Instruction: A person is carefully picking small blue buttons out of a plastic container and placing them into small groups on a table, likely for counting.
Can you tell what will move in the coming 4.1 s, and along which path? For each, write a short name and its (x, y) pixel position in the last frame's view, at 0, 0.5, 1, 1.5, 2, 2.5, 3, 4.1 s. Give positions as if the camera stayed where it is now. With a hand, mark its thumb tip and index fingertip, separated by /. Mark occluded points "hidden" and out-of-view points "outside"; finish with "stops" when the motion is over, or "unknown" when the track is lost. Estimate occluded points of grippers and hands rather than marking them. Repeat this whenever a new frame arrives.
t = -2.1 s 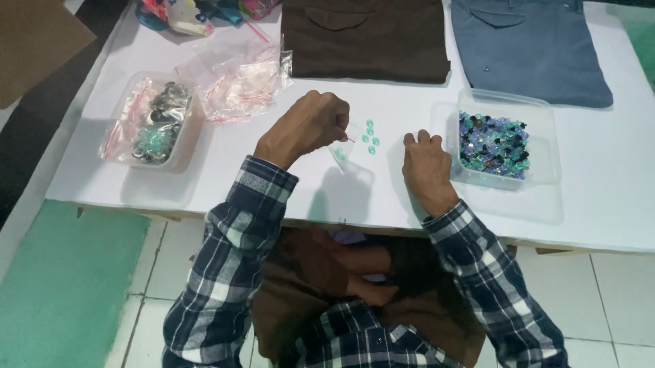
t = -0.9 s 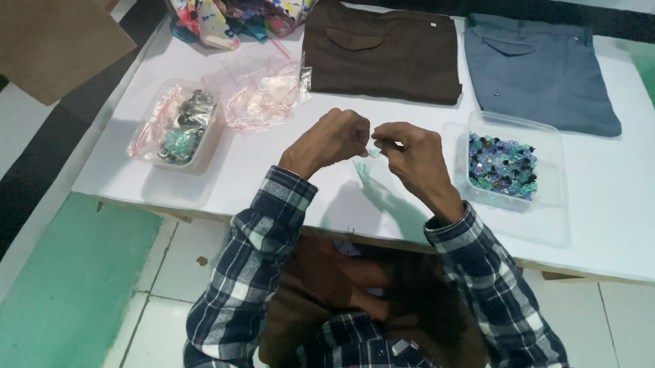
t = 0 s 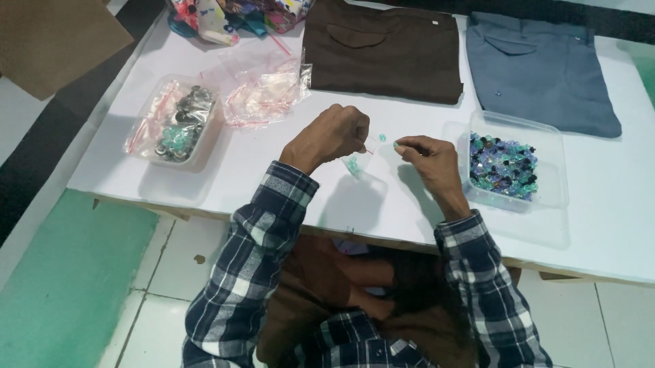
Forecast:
small clear zip bag of turquoise buttons: (355, 160) (359, 161) (353, 162) (356, 164) (367, 166) (369, 166) (361, 167) (234, 115)
few turquoise buttons: (396, 145) (370, 138) hidden hidden hidden hidden hidden hidden
left hand: (359, 148)/(360, 146) (360, 145)/(361, 144) (349, 146)/(349, 149) (354, 149)/(356, 148) (368, 154)/(361, 151) (376, 155)/(373, 152) (370, 156)/(374, 154) (210, 90)/(208, 85)
right hand: (396, 150)/(397, 141) (371, 144)/(366, 124) (385, 143)/(382, 132) (376, 146)/(370, 136) (371, 156)/(374, 147) (380, 155)/(376, 150) (377, 152)/(374, 150) (247, 106)/(255, 88)

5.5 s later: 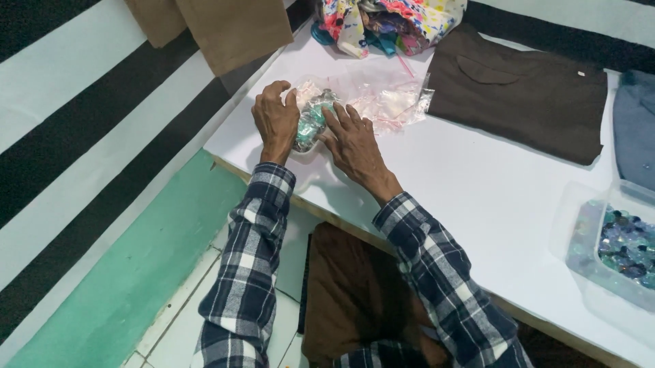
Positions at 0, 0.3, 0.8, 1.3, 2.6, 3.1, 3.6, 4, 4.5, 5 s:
left hand: (292, 92)/(290, 84) (290, 90)/(290, 84) (354, 100)/(360, 96) (566, 200)/(580, 189) (615, 260)/(631, 263) (606, 250)/(618, 245) (613, 246)/(621, 248) (625, 233)/(642, 229) (628, 234)/(631, 239) (645, 227)/outside
right hand: (319, 137)/(321, 111) (326, 139)/(327, 113) (428, 160)/(429, 152) (645, 218)/outside (632, 261)/(622, 239) outside (642, 260)/(634, 245) outside outside outside

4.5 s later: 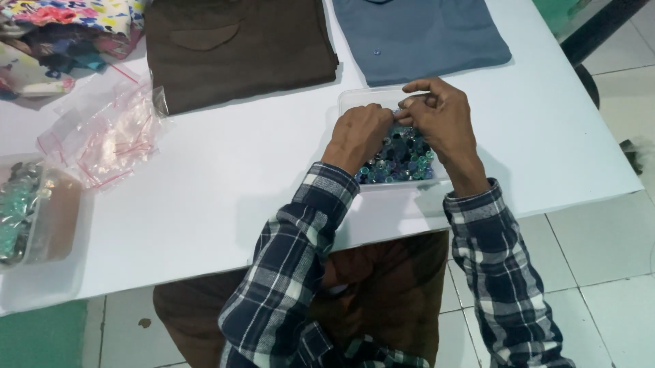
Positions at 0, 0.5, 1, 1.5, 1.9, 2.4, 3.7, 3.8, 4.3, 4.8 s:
small bunch of turquoise buttons: hidden hidden hidden hidden (394, 116) (394, 116) (281, 149) (280, 151) (274, 154) (276, 155)
left hand: (374, 128)/(378, 130) (374, 117)/(386, 105) (392, 108)/(402, 98) (388, 113)/(399, 104) (387, 118)/(397, 109) (386, 118)/(393, 106) (274, 156)/(276, 149) (275, 155)/(277, 148) (271, 163)/(270, 145) (269, 162)/(271, 147)
right hand: (408, 103)/(401, 89) (419, 118)/(410, 117) (405, 113)/(396, 106) (395, 98)/(391, 106) (399, 121)/(393, 109) (387, 128)/(392, 99) (282, 155)/(278, 138) (284, 156)/(277, 139) (283, 158)/(272, 143) (279, 159)/(272, 142)

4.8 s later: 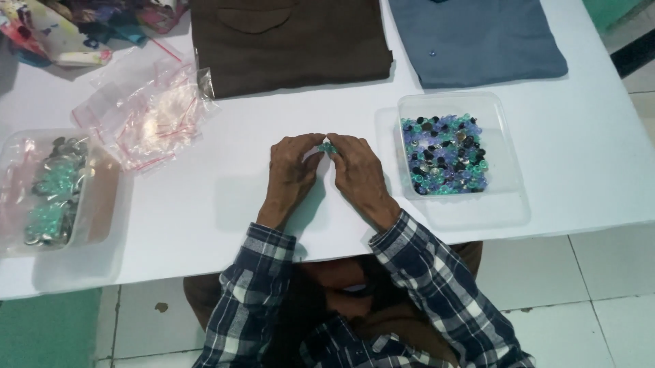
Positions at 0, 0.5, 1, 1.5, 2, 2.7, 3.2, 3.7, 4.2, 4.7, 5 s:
left hand: (317, 154)/(323, 139) (334, 145)/(331, 127) (442, 130)/(453, 121) (450, 136)/(457, 117) (440, 126)/(451, 115) (436, 124)/(442, 115) (446, 129)/(458, 115) (445, 128)/(457, 119) (446, 131)/(454, 125) (444, 131)/(449, 125) (445, 130)/(454, 122)
right hand: (332, 153)/(326, 135) (345, 158)/(338, 134) (459, 130)/(454, 136) (466, 132)/(458, 121) (485, 136)/(477, 125) (453, 132)/(441, 125) (462, 125)/(452, 119) (468, 136)/(454, 124) (458, 142)/(443, 124) (461, 136)/(452, 129) (469, 130)/(461, 121)

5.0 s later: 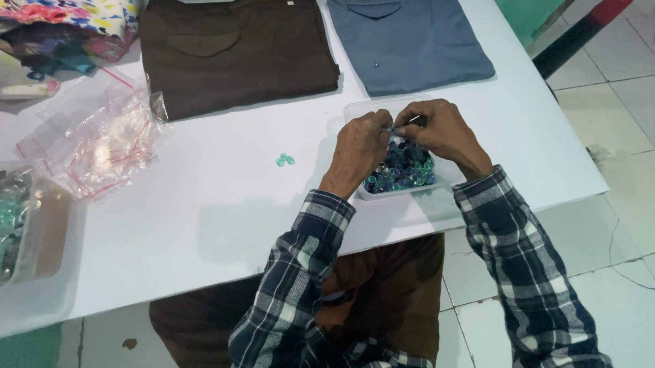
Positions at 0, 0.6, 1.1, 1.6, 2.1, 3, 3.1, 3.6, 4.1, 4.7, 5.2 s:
small bunch of turquoise buttons: (392, 129) (394, 126) (388, 126) (286, 172) stops
left hand: (383, 134)/(390, 126) (388, 130)/(391, 116) (381, 129)/(386, 125) (277, 178)/(276, 178) (274, 176)/(276, 173) (276, 173)/(269, 153) (275, 172)/(270, 150) (272, 171)/(272, 152) (274, 172)/(276, 154) (278, 163)/(272, 149) (372, 151)/(379, 152)
right hand: (403, 132)/(396, 124) (398, 137)/(390, 117) (395, 129)/(384, 118) (284, 177)/(274, 176) (287, 174)/(281, 168) (280, 176)/(279, 146) (280, 175)/(277, 146) (279, 173)/(274, 148) (281, 173)/(278, 147) (286, 192)/(277, 173) (403, 154)/(395, 145)

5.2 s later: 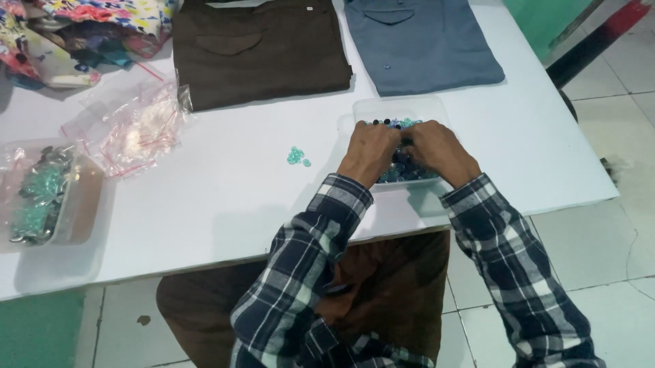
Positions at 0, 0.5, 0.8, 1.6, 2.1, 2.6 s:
left hand: (381, 147)/(388, 148) (383, 126)/(393, 120) (385, 117)/(392, 109) (289, 171)/(288, 161) (283, 172)/(280, 151) (281, 168)/(280, 153)
right hand: (409, 150)/(403, 141) (406, 131)/(397, 124) (399, 132)/(394, 125) (296, 171)/(301, 153) (289, 173)/(296, 142) (276, 171)/(276, 144)

